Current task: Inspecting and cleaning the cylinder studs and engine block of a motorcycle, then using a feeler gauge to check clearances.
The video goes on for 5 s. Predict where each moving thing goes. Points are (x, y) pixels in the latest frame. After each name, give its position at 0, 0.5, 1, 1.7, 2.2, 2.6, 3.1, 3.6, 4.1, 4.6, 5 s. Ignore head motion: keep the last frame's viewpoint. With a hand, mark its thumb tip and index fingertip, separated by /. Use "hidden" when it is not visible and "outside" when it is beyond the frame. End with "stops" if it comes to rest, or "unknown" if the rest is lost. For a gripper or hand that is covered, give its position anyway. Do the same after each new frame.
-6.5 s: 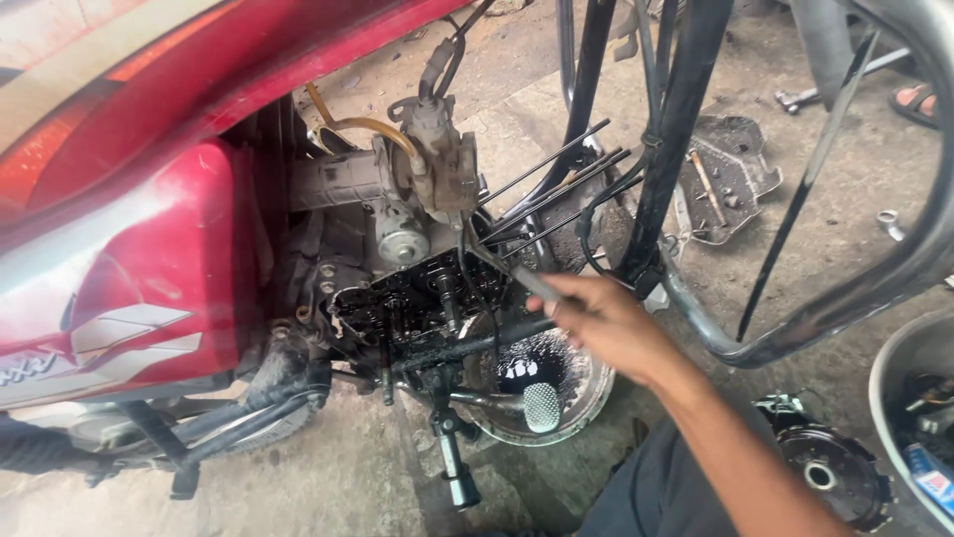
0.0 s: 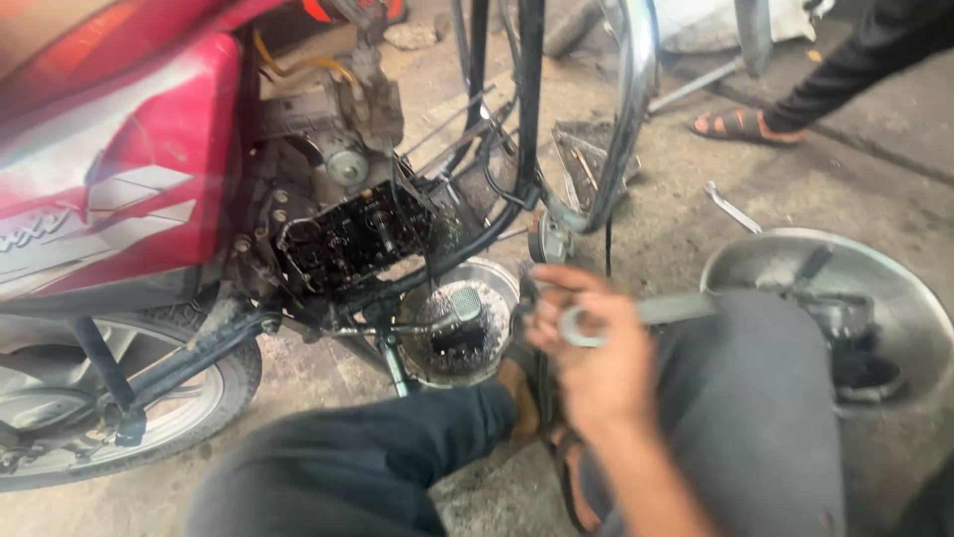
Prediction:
flat steel scraper blade: (650, 312) (442, 197) (507, 204) (496, 208) (475, 199) (475, 207) (472, 190) stops
right hand: (584, 300)/(540, 276) (469, 215)/(477, 191) (470, 213)/(467, 183) (496, 228)/(493, 233) (477, 201)/(474, 198) (477, 209)/(474, 201) (482, 203)/(473, 197) (481, 195)/(475, 194) (492, 215)/(479, 209) stops

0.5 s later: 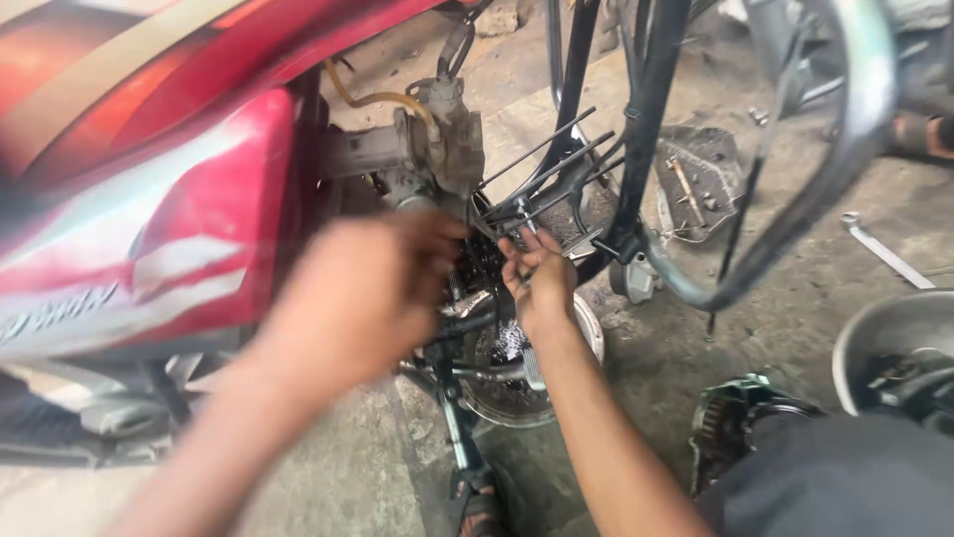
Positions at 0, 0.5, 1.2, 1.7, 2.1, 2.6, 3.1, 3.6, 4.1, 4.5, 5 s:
flat steel scraper blade: (499, 239) (574, 250) (561, 252) (537, 242) (537, 249) (534, 228) (538, 227) stops
left hand: (425, 261)/(446, 232) (521, 237)/(521, 163) (500, 238)/(511, 166) (510, 228)/(523, 160) (511, 224)/(512, 156) (510, 218)/(518, 158) (516, 216)/(525, 163) (524, 221)/(520, 153) (529, 222)/(513, 163) (531, 216)/(514, 165) (516, 205)/(510, 171)
right hand: (529, 263)/(539, 230) (530, 261)/(528, 221) (559, 280)/(555, 281) (540, 246)/(535, 240) (539, 253)/(535, 242) (545, 244)/(535, 236) (544, 237)/(536, 234) (555, 259)/(540, 251) stops

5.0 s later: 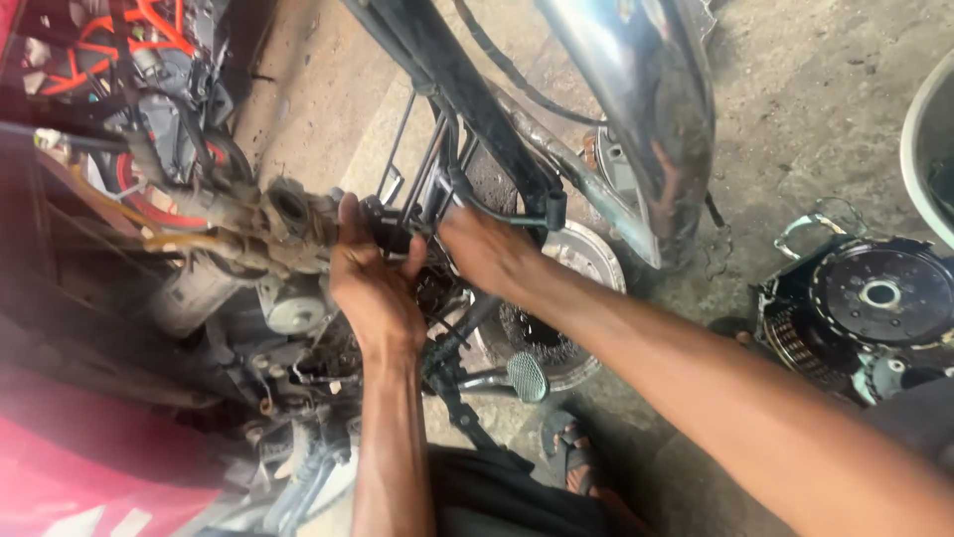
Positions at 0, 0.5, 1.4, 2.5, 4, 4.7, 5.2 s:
left hand: (363, 251)/(345, 202) (399, 259)/(331, 198) (385, 255)/(370, 201) (386, 259)/(367, 200) (389, 254)/(361, 200) (368, 257)/(343, 195) (389, 251)/(365, 195)
right hand: (464, 247)/(457, 250) (452, 257)/(441, 240) (463, 255)/(447, 252) (471, 252)/(452, 256) (466, 252)/(448, 256) (446, 243)/(456, 274) (476, 255)/(450, 254)

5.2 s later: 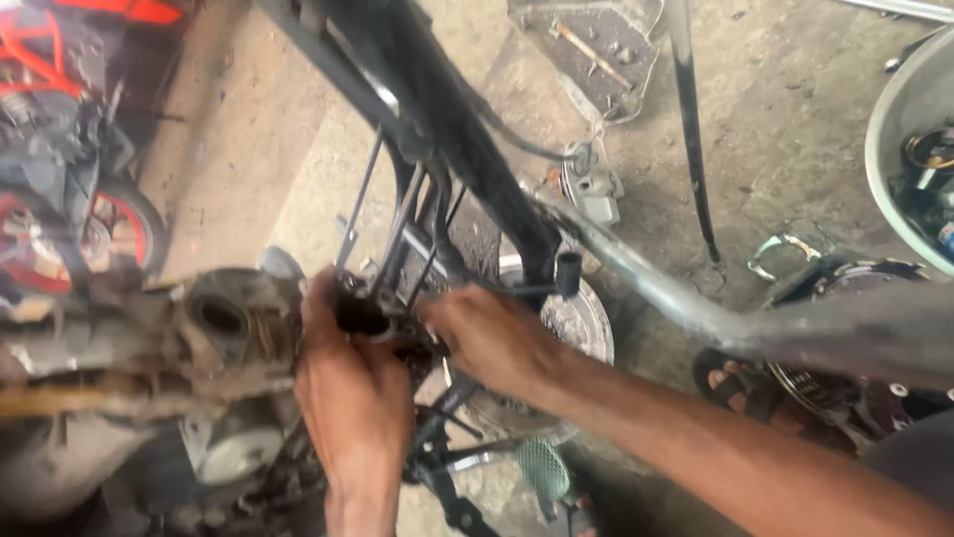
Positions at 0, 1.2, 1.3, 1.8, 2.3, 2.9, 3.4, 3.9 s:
left hand: (358, 337)/(321, 269) (358, 343)/(295, 270) (360, 338)/(295, 267) (369, 340)/(287, 268) (375, 330)/(289, 264) (376, 339)/(279, 267) (379, 336)/(286, 260) (365, 339)/(273, 265)
right hand: (459, 318)/(428, 318) (451, 311)/(423, 302) (448, 313)/(423, 306) (441, 317)/(429, 327) (433, 302)/(429, 318) (446, 312)/(426, 314) (449, 315)/(431, 309) (436, 307)/(424, 310)

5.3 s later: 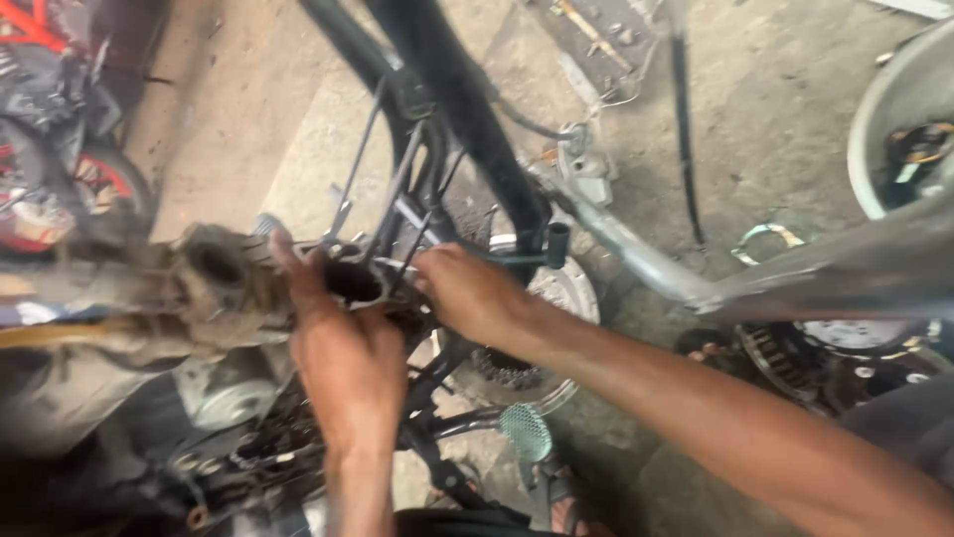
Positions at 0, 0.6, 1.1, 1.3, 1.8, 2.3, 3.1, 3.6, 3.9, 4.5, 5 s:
flat steel scraper blade: (400, 264) (396, 281) (394, 283) (393, 282) (399, 278) (397, 269) (438, 296) (424, 323) (401, 315) (452, 334) (419, 292)
left hand: (353, 314)/(266, 240) (349, 317)/(264, 234) (353, 313)/(278, 241) (355, 311)/(287, 236) (358, 312)/(278, 236) (359, 312)/(275, 240) (351, 313)/(280, 238) (351, 329)/(268, 238) (363, 339)/(262, 241) (356, 328)/(260, 240) (354, 311)/(263, 228)
right hand: (428, 284)/(423, 285) (407, 289)/(399, 282) (415, 297)/(422, 311) (419, 296)/(422, 310) (416, 294)/(415, 298) (422, 292)/(425, 303) (450, 316)/(440, 282) (431, 347)/(399, 283) (429, 316)/(374, 274) (447, 351)/(450, 320) (417, 313)/(408, 289)

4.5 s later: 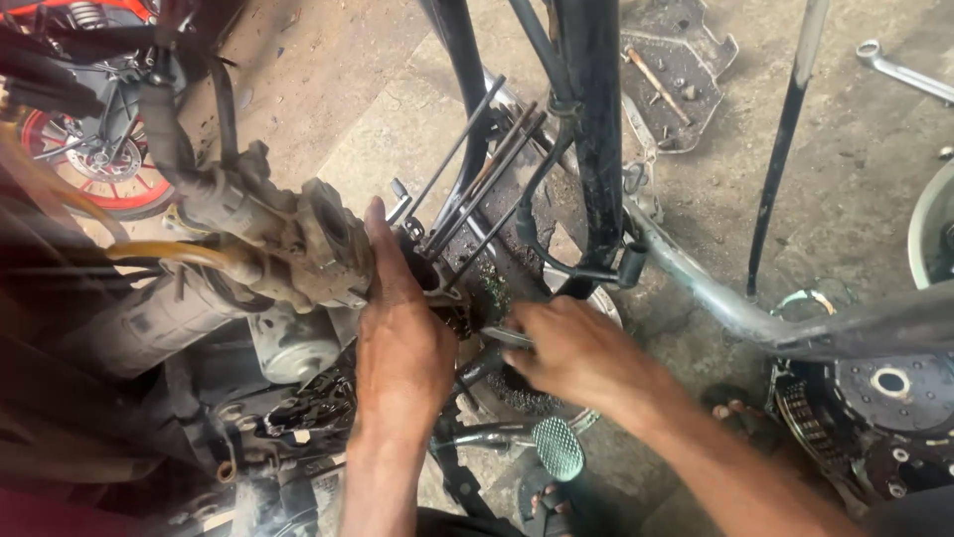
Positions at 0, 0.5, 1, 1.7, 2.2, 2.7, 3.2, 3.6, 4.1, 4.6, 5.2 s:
flat steel scraper blade: (507, 337) (486, 290) (503, 301) (478, 287) (485, 264) (467, 266) (457, 271) stops
left hand: (427, 312)/(359, 210) (428, 296)/(372, 198) (426, 297)/(378, 198) (440, 291)/(383, 201) (429, 295)/(373, 202) (426, 290)/(367, 204) (426, 291)/(370, 202) (424, 282)/(378, 196) (434, 279)/(379, 199) (433, 274)/(369, 199) (428, 283)/(373, 197)
right hand: (501, 352)/(504, 324) (482, 310)/(474, 286) (496, 321)/(489, 289) (480, 301)/(465, 281) (509, 284)/(486, 253) (486, 288)/(465, 258) (469, 279)/(456, 267) (470, 276)/(459, 278) (474, 279)/(464, 270) (481, 286)/(470, 282) (489, 290)/(466, 289)

